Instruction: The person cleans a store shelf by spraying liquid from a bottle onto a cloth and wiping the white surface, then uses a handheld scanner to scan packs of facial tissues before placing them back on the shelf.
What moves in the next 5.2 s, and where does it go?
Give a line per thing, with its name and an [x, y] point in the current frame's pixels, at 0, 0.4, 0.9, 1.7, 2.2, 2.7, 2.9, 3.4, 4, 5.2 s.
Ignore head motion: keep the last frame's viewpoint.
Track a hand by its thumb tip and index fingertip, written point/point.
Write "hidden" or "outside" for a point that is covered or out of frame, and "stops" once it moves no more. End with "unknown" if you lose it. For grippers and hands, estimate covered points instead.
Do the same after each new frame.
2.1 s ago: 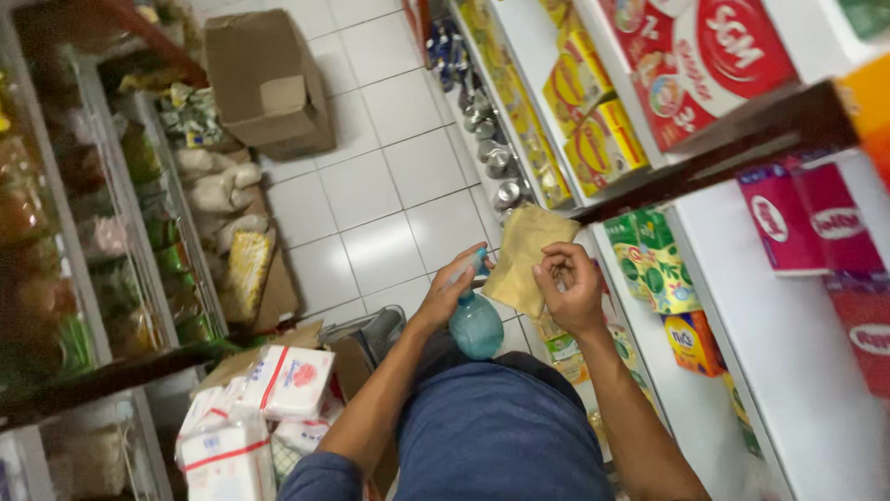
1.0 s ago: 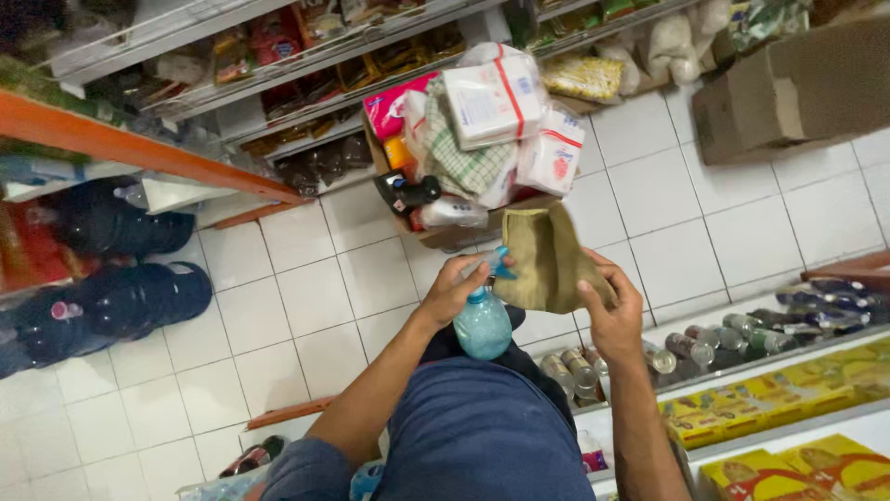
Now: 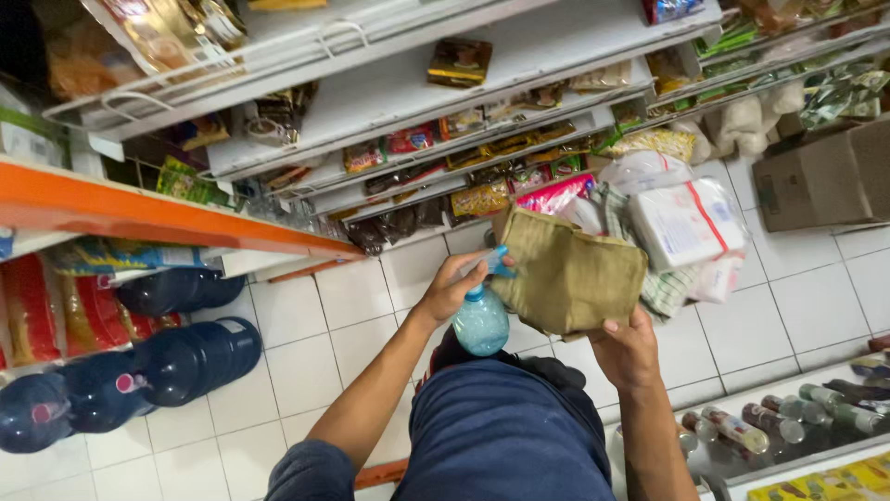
blue spray bottle: [480, 317] [450, 289] [469, 251] [526, 137] [627, 45] outside outside outside stops
tan cleaning cloth: [570, 274] [561, 253] [573, 217] [675, 64] outside outside stops
white tissue pack with red stripe: [684, 223] [684, 223] [684, 223] [684, 223] [684, 223] [684, 223] [684, 223] [684, 223] [684, 223] [614, 94]
left hand: [488, 263]/[508, 256] [458, 250]/[469, 237] [465, 235]/[479, 208] [488, 164]/[496, 121] [594, 116]/[597, 69] [679, 56]/[736, 17] [667, 36]/outside [635, 28]/outside [597, 196]/[610, 170] [559, 132]/[539, 103]
right hand: [611, 321]/[601, 286] [603, 270]/[604, 249] [611, 222]/[612, 219] [713, 43]/[720, 49] outside [741, 35]/[710, 8] [721, 6]/outside [724, 29]/[709, 16] [664, 213]/[687, 207] [608, 200]/[632, 195]

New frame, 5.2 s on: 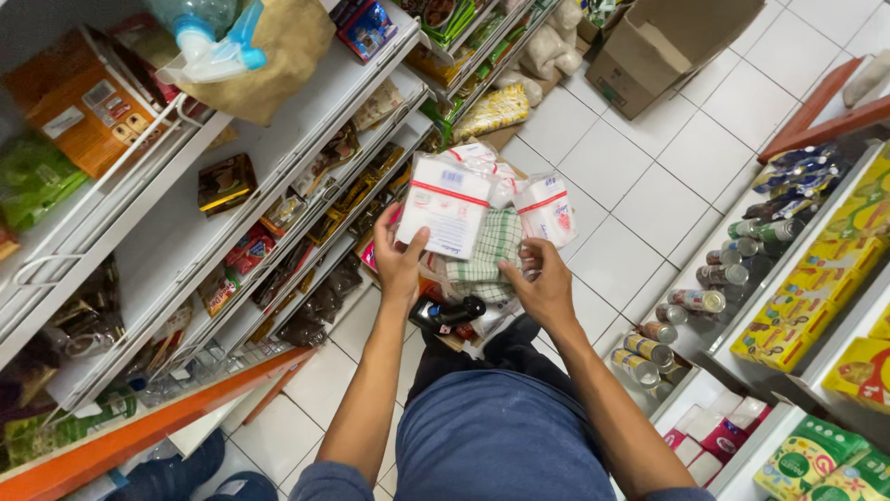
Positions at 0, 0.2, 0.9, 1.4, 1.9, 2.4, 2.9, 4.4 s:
green checkered cloth: [487, 256] [479, 254] [527, 270] [517, 242] [526, 268] [498, 286] [450, 296] [495, 232]
white tissue pack with red stripe: [444, 207] [421, 217] [405, 219] [454, 248] [417, 250] [417, 257] [397, 265] [409, 259]
white tissue pack with red stripe: [545, 212] [545, 212] [545, 212] [545, 212] [545, 212] [545, 212] [545, 212] [509, 212]
left hand: [426, 230]/[398, 205] [408, 238]/[382, 217] [402, 244]/[396, 222] [477, 281]/[459, 230] [417, 265]/[439, 240] [409, 268]/[433, 253] [425, 296]/[415, 257] [406, 286]/[394, 259]
right hand: [504, 266]/[523, 248] [495, 270]/[504, 256] [567, 266]/[582, 248] [482, 288]/[487, 237] [537, 260]/[532, 242] [523, 283]/[513, 268] [466, 330]/[451, 292] [509, 227]/[524, 197]

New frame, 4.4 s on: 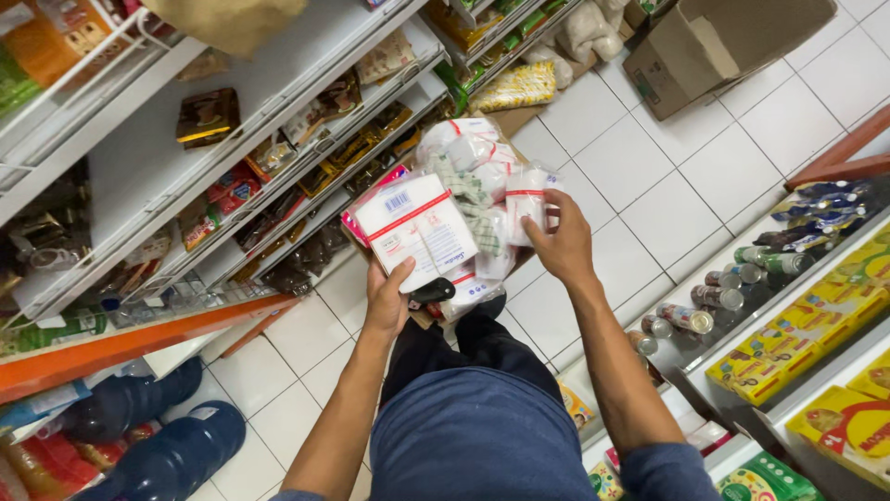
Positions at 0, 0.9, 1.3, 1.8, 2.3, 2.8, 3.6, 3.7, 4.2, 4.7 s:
black handheld barcode scanner: [428, 292] [423, 301] [485, 337] [591, 458] [627, 472] outside outside outside outside hidden
white tissue pack with red stripe: [416, 230] [386, 238] [388, 227] [542, 289] [619, 368] [661, 434] outside outside outside hidden
white tissue pack with red stripe: [527, 206] [570, 219] stops
left hand: [410, 261]/[403, 232] [373, 265]/[371, 241] [371, 253]/[376, 228] [513, 310]/[528, 276] [600, 379]/[616, 336] [640, 448]/[656, 409] outside outside outside unknown
right hand: [524, 222]/[544, 194] [443, 306]/[454, 284] [563, 377]/[565, 337] [509, 482]/[530, 404] [562, 437]/[574, 432] [602, 493]/[606, 488] outside outside outside unknown

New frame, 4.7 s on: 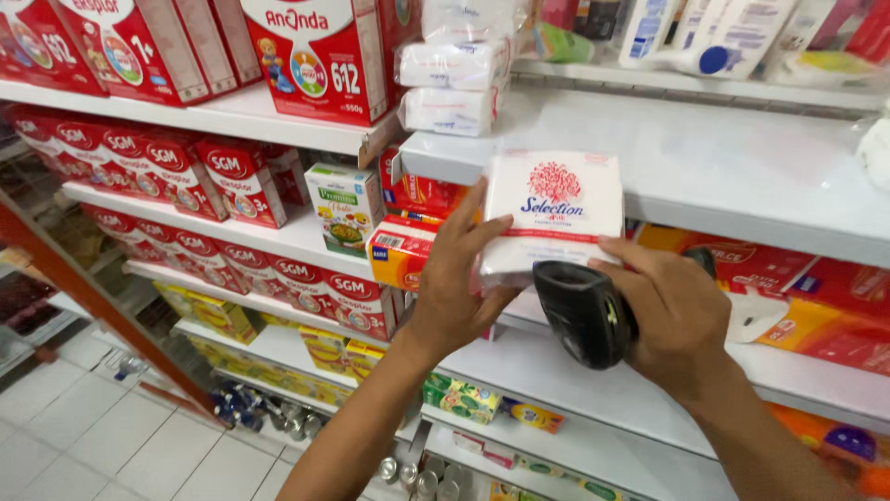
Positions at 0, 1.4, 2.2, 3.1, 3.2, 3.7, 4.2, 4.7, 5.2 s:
black handheld barcode scanner: [587, 312] [561, 106] [552, 113] outside outside outside outside outside outside
white tissue pack with red stripe: [552, 212] [520, 109] [511, 105] hidden hidden hidden hidden hidden hidden
left hand: [528, 279]/[503, 215] [431, 7]/outside [445, 60]/[448, 9] outside outside outside outside outside outside
right hand: [595, 288]/[601, 264] [571, 141]/[578, 101] [575, 140]/[569, 98] outside outside outside outside outside outside

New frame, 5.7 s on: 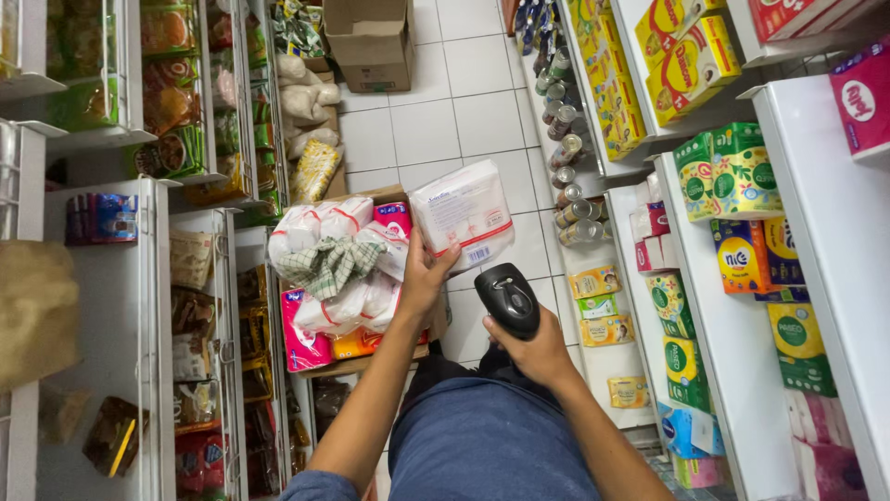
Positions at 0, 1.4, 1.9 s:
green checkered cloth: [331, 263] [347, 240] [364, 237]
black handheld barcode scanner: [508, 299] [407, 224] [422, 248]
white tissue pack with red stripe: [462, 214] [301, 299] [353, 284]
left hand: [458, 246]/[441, 215] [316, 321]/[294, 312] [399, 299]/[357, 278]
right hand: [486, 323]/[495, 323] [392, 254]/[399, 232] [412, 280]/[415, 246]

